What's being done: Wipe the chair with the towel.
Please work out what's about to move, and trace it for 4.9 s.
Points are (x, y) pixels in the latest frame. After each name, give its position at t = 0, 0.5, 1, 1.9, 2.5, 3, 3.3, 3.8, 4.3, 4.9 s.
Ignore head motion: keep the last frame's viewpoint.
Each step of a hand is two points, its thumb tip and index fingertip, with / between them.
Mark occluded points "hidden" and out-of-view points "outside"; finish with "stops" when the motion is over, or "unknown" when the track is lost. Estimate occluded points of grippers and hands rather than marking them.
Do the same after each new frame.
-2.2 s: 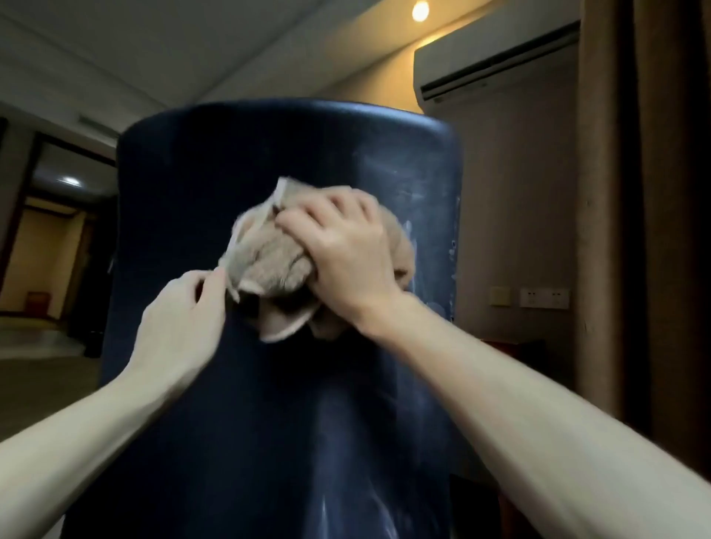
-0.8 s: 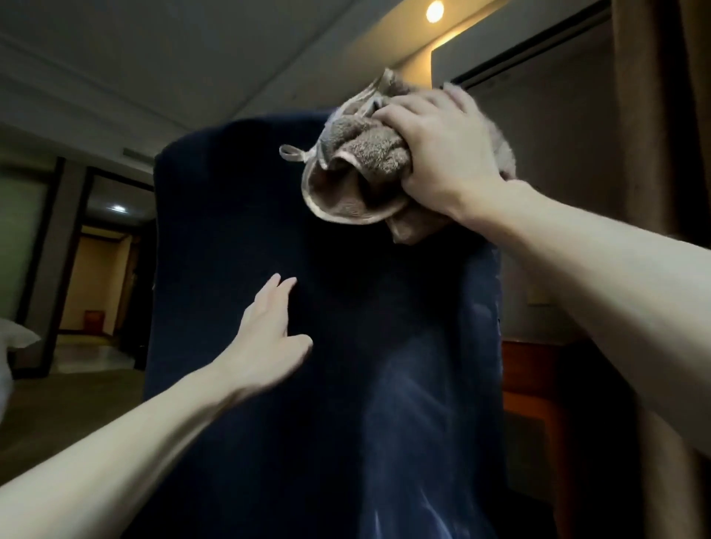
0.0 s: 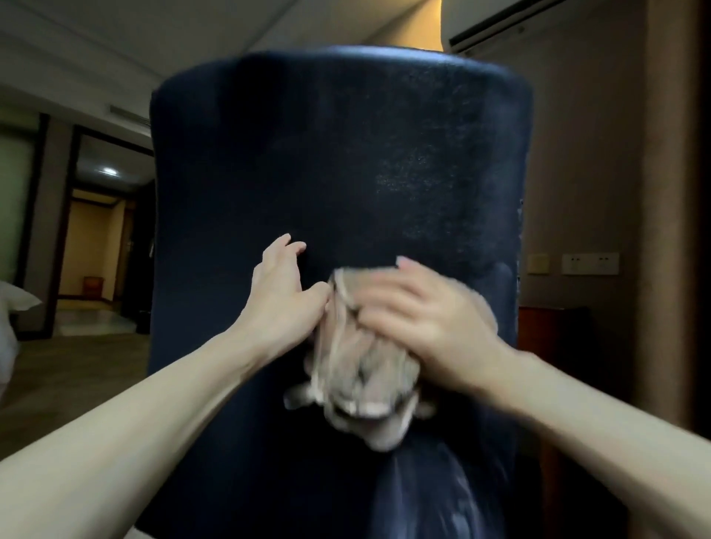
beige towel: (383, 350) (365, 383) (357, 425) outside (362, 494) outside outside outside (336, 198) (342, 269)
black leather swivel office chair: (333, 311) (330, 305) (329, 321) (326, 340) (330, 366) (331, 352) (327, 357) (321, 361) (294, 325) (292, 322)
left hand: (317, 280)/(300, 238) (315, 272)/(290, 240) (301, 335)/(296, 325) (290, 354)/(288, 377) (274, 397)/(273, 424) (279, 404)/(276, 416) (269, 399)/(265, 416) (254, 393)/(245, 407) (224, 340)/(243, 332) (262, 283)/(290, 288)
right hand: (379, 317)/(369, 315) (364, 372)/(355, 357) (355, 394)/(348, 395) outside (363, 488)/(361, 461) outside (339, 522)/(329, 522) outside (301, 180)/(298, 168) (337, 249)/(337, 240)

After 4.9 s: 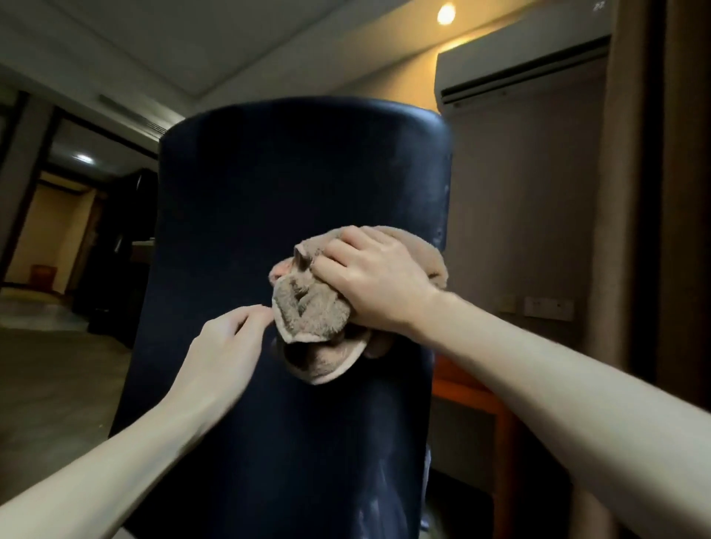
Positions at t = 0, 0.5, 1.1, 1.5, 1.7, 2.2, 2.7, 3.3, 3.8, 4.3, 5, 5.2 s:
beige towel: (339, 300) (381, 156) (391, 244) (402, 258) (365, 375) (400, 216) (322, 422) (354, 321) outside (387, 361) (357, 504) (331, 521)
black leather swivel office chair: (289, 345) (297, 338) (307, 340) (306, 337) (304, 330) (298, 329) (288, 328) (296, 345) (311, 332) (302, 350) (300, 357) (295, 360)
left hand: (268, 306)/(289, 312) (299, 253)/(310, 270) (327, 347)/(289, 306) (303, 339)/(277, 298) (309, 344)/(278, 299) (270, 344)/(254, 298) (219, 368)/(238, 368) (262, 350)/(268, 370) (281, 340)/(284, 362) (267, 336)/(272, 361) (260, 337)/(255, 362) (253, 372)/(239, 391)
right hand: (337, 281)/(337, 273) (414, 173)/(396, 130) (412, 208)/(403, 195) (410, 249)/(411, 231) (362, 360)/(364, 345) (425, 201)/(421, 176) (316, 398)/(308, 398) (354, 299)/(354, 284) outside (390, 334)/(391, 318) (378, 457)/(373, 444) (338, 496)/(335, 482)

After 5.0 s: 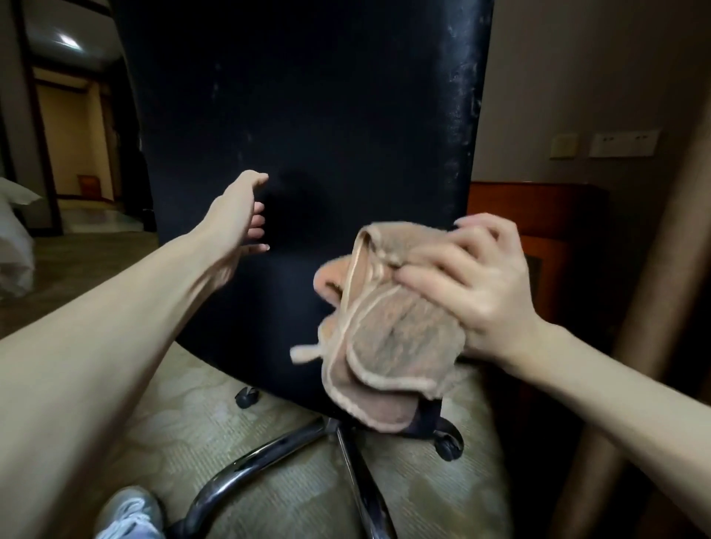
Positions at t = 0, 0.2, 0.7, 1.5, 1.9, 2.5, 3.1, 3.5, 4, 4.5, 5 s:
beige towel: (389, 322) (364, 338) (267, 348) (309, 447) (343, 397) (376, 496) (361, 443) (237, 465) (209, 443) (179, 335) (189, 332)
black leather swivel office chair: (317, 194) (311, 199) (281, 220) (297, 235) (310, 245) (328, 254) (314, 252) (305, 298) (276, 291) (283, 280) (248, 256)
left hand: (264, 171)/(268, 204) (267, 213)/(258, 235) (234, 307)/(245, 316) (230, 303)/(268, 331) (237, 304)/(270, 332) (239, 302)/(266, 334) (227, 296)/(248, 328) (183, 297)/(215, 322) (166, 293)/(199, 318) (167, 294)/(190, 295) (149, 290)/(181, 302)
right hand: (409, 280)/(403, 268) (369, 318)/(365, 306) (264, 308)/(264, 303) (303, 423)/(296, 418) (353, 367)/(341, 368) (367, 470)/(357, 464) (341, 427)/(337, 430) (197, 466)/(206, 458) (218, 427)/(212, 407) (215, 361)/(176, 283) (224, 328)/(190, 283)

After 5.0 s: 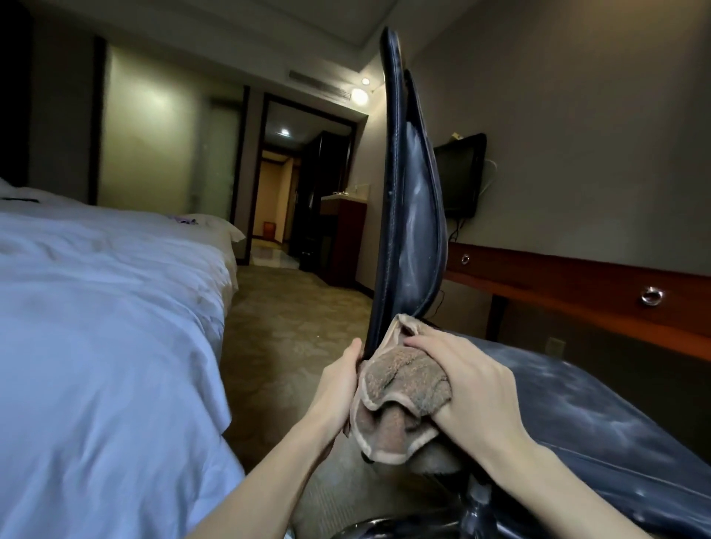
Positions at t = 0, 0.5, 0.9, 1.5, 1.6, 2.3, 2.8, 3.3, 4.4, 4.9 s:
beige towel: (400, 389) (424, 353) (439, 314) (439, 149) (421, 142) (434, 224) (410, 223) (456, 230) (436, 276) (417, 203)
black leather swivel office chair: (444, 328) (429, 275) (423, 251) (436, 277) (433, 282) (445, 310) (436, 321) (441, 318) (429, 323) (413, 307)
left hand: (363, 341)/(381, 356) (387, 324)/(375, 312) (399, 299)/(369, 307) (421, 324)/(384, 325) (424, 324)/(387, 329) (418, 315)/(386, 313) (406, 311)/(370, 319) (407, 316)/(374, 321) (363, 325)/(352, 311) (345, 319)/(356, 333)
right hand: (427, 394)/(407, 346) (446, 361)/(430, 314) (463, 304)/(448, 273) (482, 144)/(481, 32) (461, 139)/(446, 19) (443, 176)/(423, 164) (446, 225)/(415, 144) (480, 190)/(448, 157) (457, 246)/(440, 233) (431, 173)/(411, 158)

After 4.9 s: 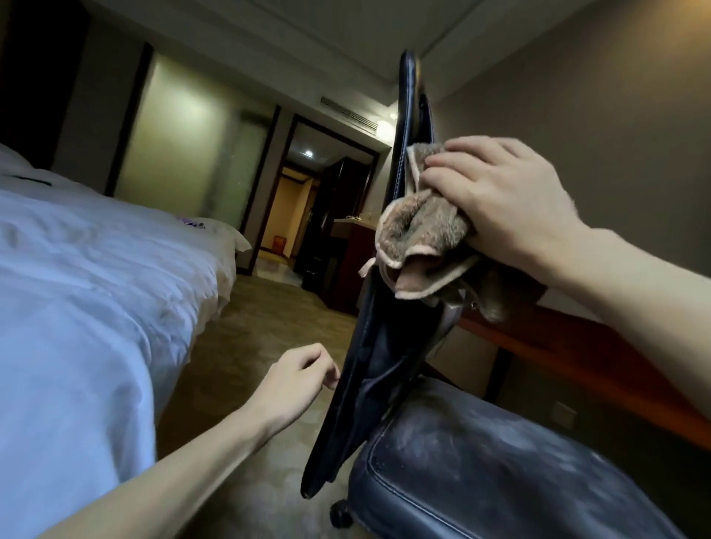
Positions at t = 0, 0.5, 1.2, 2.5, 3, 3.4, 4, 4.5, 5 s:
beige towel: (433, 233) (457, 300) (479, 344) (392, 494) (390, 470) (475, 423) (409, 506) (389, 426) (385, 472)
black leather swivel office chair: (411, 361) (465, 426) (469, 442) (443, 396) (446, 385) (439, 414) (430, 409) (454, 435) (451, 413)
left hand: (325, 363)/(336, 384) (369, 384)/(364, 402) (363, 394)/(377, 399) (334, 394)/(361, 399) (326, 391)/(354, 399) (323, 386)/(351, 394) (352, 428)/(358, 376) (342, 339)/(373, 370) (351, 354)/(370, 378)
right hand: (456, 199)/(433, 178) (483, 297)/(460, 244) (513, 299)/(502, 279) (426, 495)/(403, 462) (430, 501)/(395, 445) (511, 409)/(506, 367) (406, 516)/(379, 466) (438, 427)/(424, 375) (437, 437)/(420, 399)

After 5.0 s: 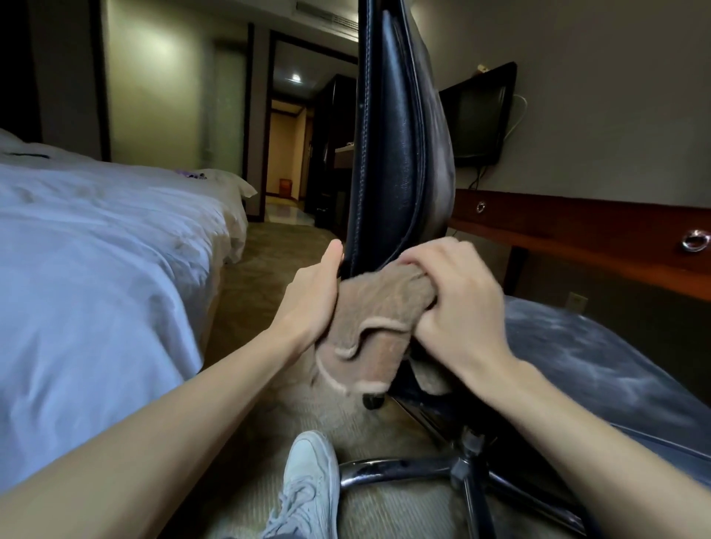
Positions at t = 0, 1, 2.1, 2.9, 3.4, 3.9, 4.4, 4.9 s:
beige towel: (375, 325) (425, 388) (437, 384) (407, 377) (351, 373) (414, 410) (454, 431) (335, 358)
black leather swivel office chair: (433, 278) (434, 299) (428, 299) (424, 297) (385, 293) (396, 301) (394, 306) (403, 309)
left hand: (336, 238)/(362, 264) (367, 294)/(348, 250) (347, 315)/(344, 292) (342, 311)/(339, 291) (288, 314)/(287, 292) (283, 309)/(280, 287) (284, 312)/(283, 287) (283, 317)/(274, 300)
right hand: (418, 294)/(400, 265) (394, 398)/(388, 387) (397, 388)/(385, 373) (372, 380)/(357, 361) (312, 381)/(299, 360) (381, 431)/(374, 416) (412, 433)/(400, 419) (289, 362)/(283, 351)

